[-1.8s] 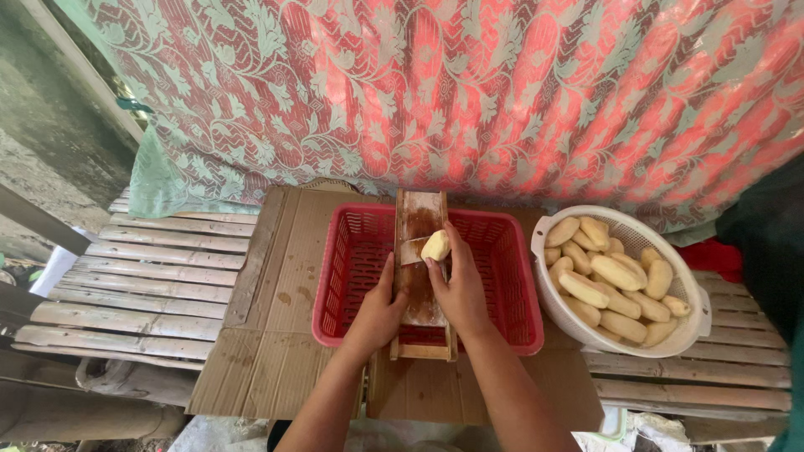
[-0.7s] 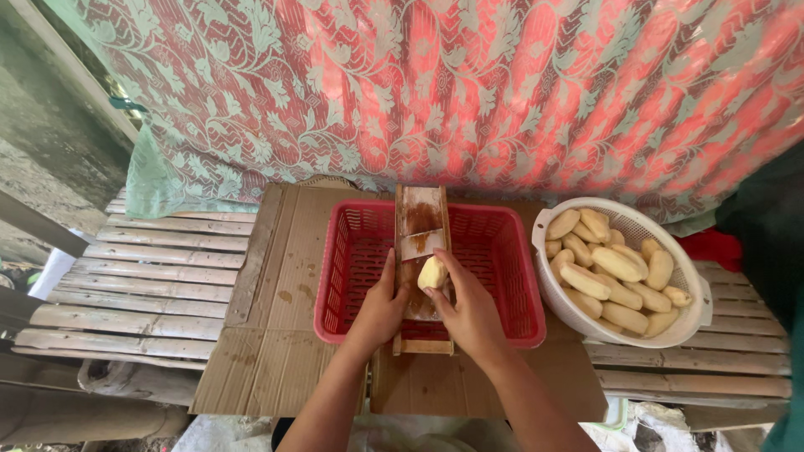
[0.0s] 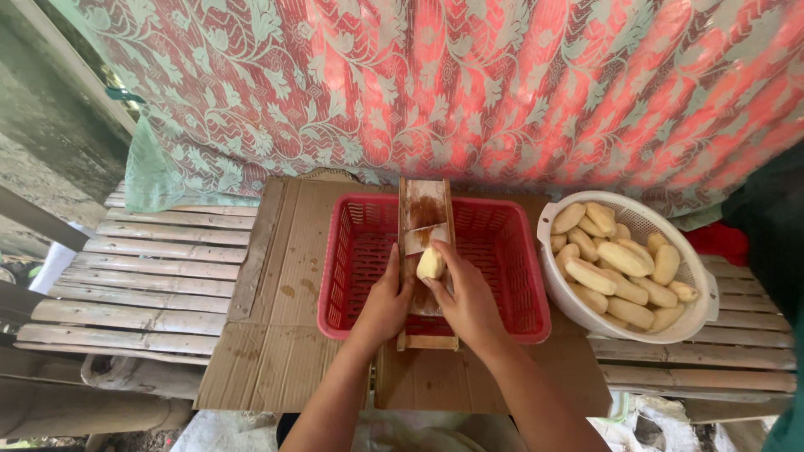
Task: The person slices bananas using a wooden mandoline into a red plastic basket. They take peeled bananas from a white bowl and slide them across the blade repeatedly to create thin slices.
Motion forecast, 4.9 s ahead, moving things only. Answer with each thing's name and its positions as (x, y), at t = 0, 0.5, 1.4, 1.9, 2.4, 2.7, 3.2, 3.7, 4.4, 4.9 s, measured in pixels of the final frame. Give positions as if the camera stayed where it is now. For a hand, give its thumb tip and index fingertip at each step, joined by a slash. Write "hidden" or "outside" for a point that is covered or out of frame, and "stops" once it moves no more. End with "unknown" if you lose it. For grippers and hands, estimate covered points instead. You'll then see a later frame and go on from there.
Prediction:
peeled banana: (431, 264) (431, 252) (428, 201) (425, 216) (429, 234) (430, 239) (427, 223) (430, 213) (424, 271) (425, 266)
right hand: (426, 283)/(435, 242) (427, 270)/(439, 229) (420, 214)/(433, 176) (418, 232)/(432, 195) (424, 250)/(436, 213) (424, 252)/(436, 212) (423, 240)/(435, 201) (423, 226)/(440, 190) (417, 287)/(429, 245) (418, 281)/(430, 242)

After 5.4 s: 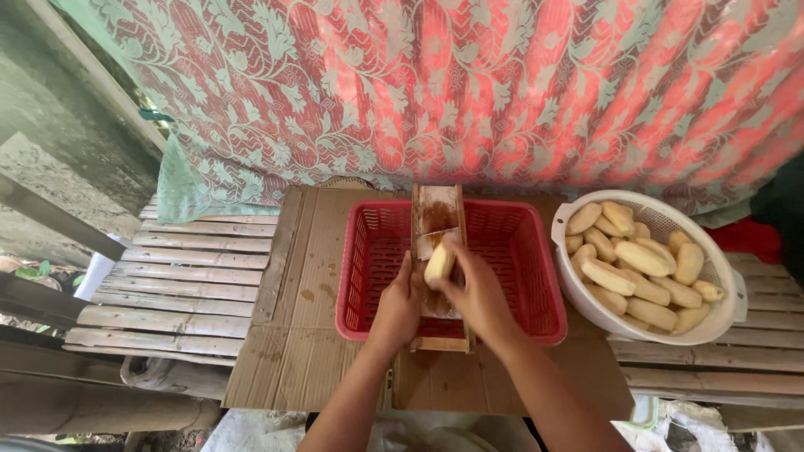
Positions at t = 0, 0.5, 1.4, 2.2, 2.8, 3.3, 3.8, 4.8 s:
peeled banana: (438, 264) (438, 253) (443, 210) (441, 228) (436, 216) (452, 221) (441, 230) (446, 260)
right hand: (435, 283)/(447, 242) (435, 270)/(446, 230) (430, 221)/(449, 186) (436, 235)/(446, 214) (429, 224)/(439, 205) (445, 225)/(455, 206) (437, 239)/(445, 219) (444, 273)/(444, 255)

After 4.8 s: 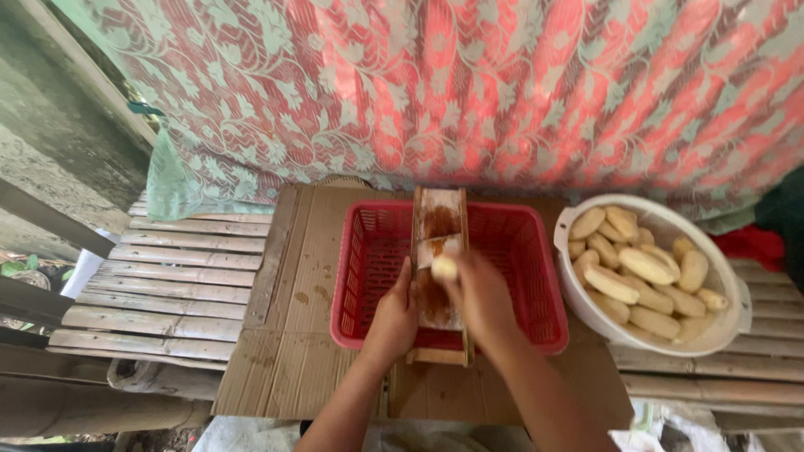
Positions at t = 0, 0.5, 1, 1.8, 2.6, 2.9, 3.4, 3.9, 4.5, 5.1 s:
peeled banana: (443, 267) (434, 284) (441, 299) (432, 225) (446, 295) (453, 223) (483, 225) (430, 285) (427, 261) (428, 251)
wooden mandoline slicer: (440, 274) (441, 276) (440, 274) (441, 275) (441, 279) (434, 274) (414, 252) (437, 276) stops
left hand: (413, 287)/(402, 262) (420, 288)/(408, 256) (418, 289)/(405, 262) (416, 289)/(407, 257) (420, 291)/(408, 257) (411, 286)/(400, 257) (388, 259)/(385, 239) (414, 288)/(404, 255) stops
right hand: (442, 281)/(442, 262) (435, 296)/(438, 273) (436, 304)/(443, 283) (430, 235)/(432, 212) (441, 305)/(450, 285) (450, 225)/(459, 212) (495, 225)/(488, 214) (431, 297)/(431, 268) (432, 278)/(432, 250) (432, 262)/(432, 236)

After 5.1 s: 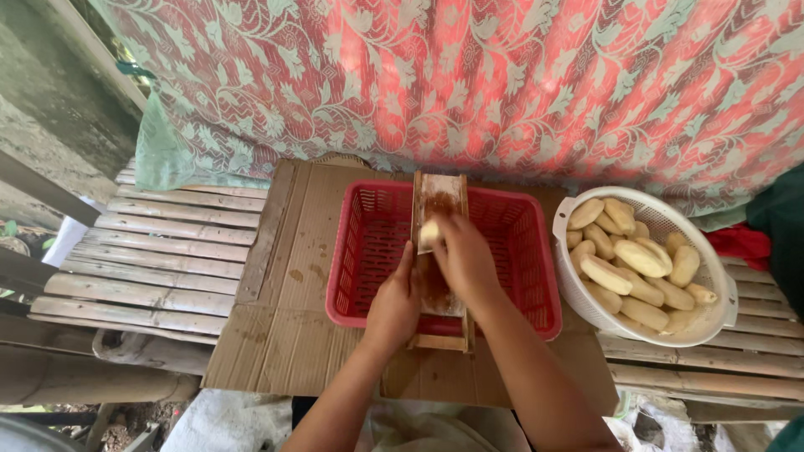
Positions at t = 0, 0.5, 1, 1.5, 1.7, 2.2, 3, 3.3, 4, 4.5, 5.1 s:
peeled banana: (430, 232) (429, 256) (429, 277) (432, 279) (428, 217) (427, 226) (432, 260) (435, 216) (426, 239) (429, 236) (433, 255)
right hand: (433, 243)/(434, 217) (435, 273)/(430, 241) (434, 284)/(433, 254) (434, 293)/(436, 266) (432, 226)/(432, 203) (431, 236)/(428, 212) (441, 273)/(431, 249) (441, 224)/(436, 200) (435, 250)/(428, 226) (437, 244)/(433, 228) (437, 272)/(435, 250)

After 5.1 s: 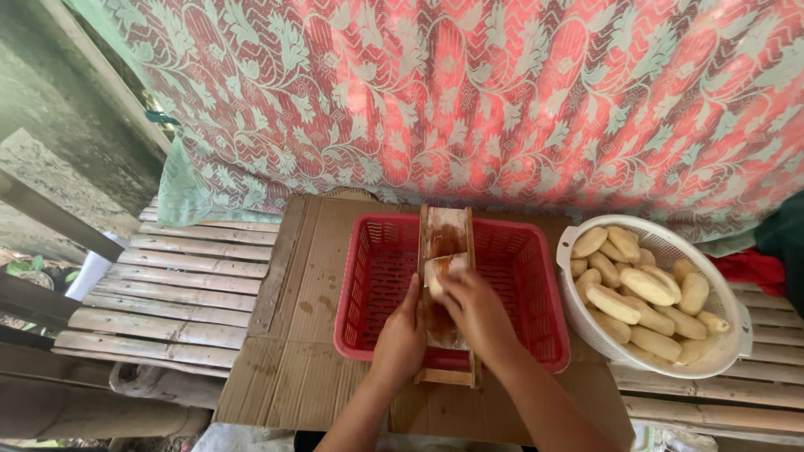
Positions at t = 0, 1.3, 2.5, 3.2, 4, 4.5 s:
peeled banana: (437, 285) (446, 260) (436, 261) (437, 258) (436, 262) (435, 265)
left hand: (421, 306)/(413, 274) (420, 305)/(412, 273) (420, 308)/(413, 276) (502, 317)/(501, 305) (422, 292)/(414, 265) (422, 298)/(414, 269)
right hand: (441, 301)/(439, 280) (482, 273)/(482, 255) (446, 260)/(445, 236) (509, 319)/(438, 254) (438, 270)/(436, 251) (434, 273)/(436, 256)

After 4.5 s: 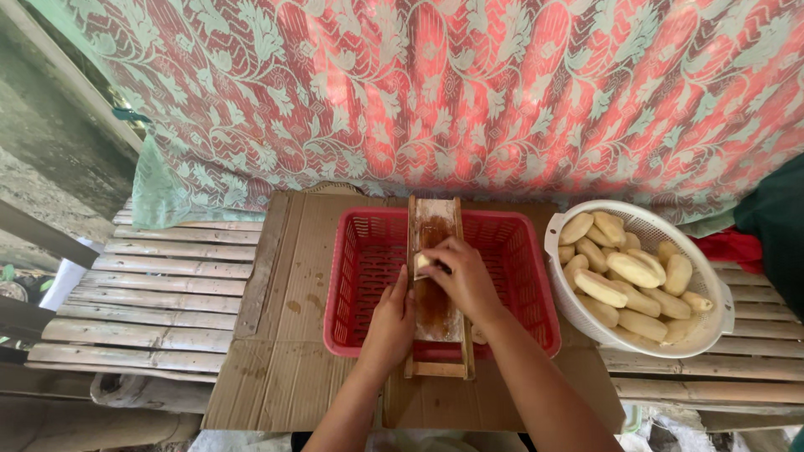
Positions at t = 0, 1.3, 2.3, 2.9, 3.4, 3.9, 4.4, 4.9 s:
peeled banana: (423, 261) (428, 264) (427, 263) (427, 260) (433, 261) (433, 276) (431, 283) (429, 266)
right hand: (423, 269)/(424, 252) (429, 276)/(429, 253) (425, 272)/(427, 250) (423, 268)/(428, 248) (432, 269)/(436, 252) (432, 285)/(435, 267) (432, 293)/(431, 277) (431, 272)/(435, 259)

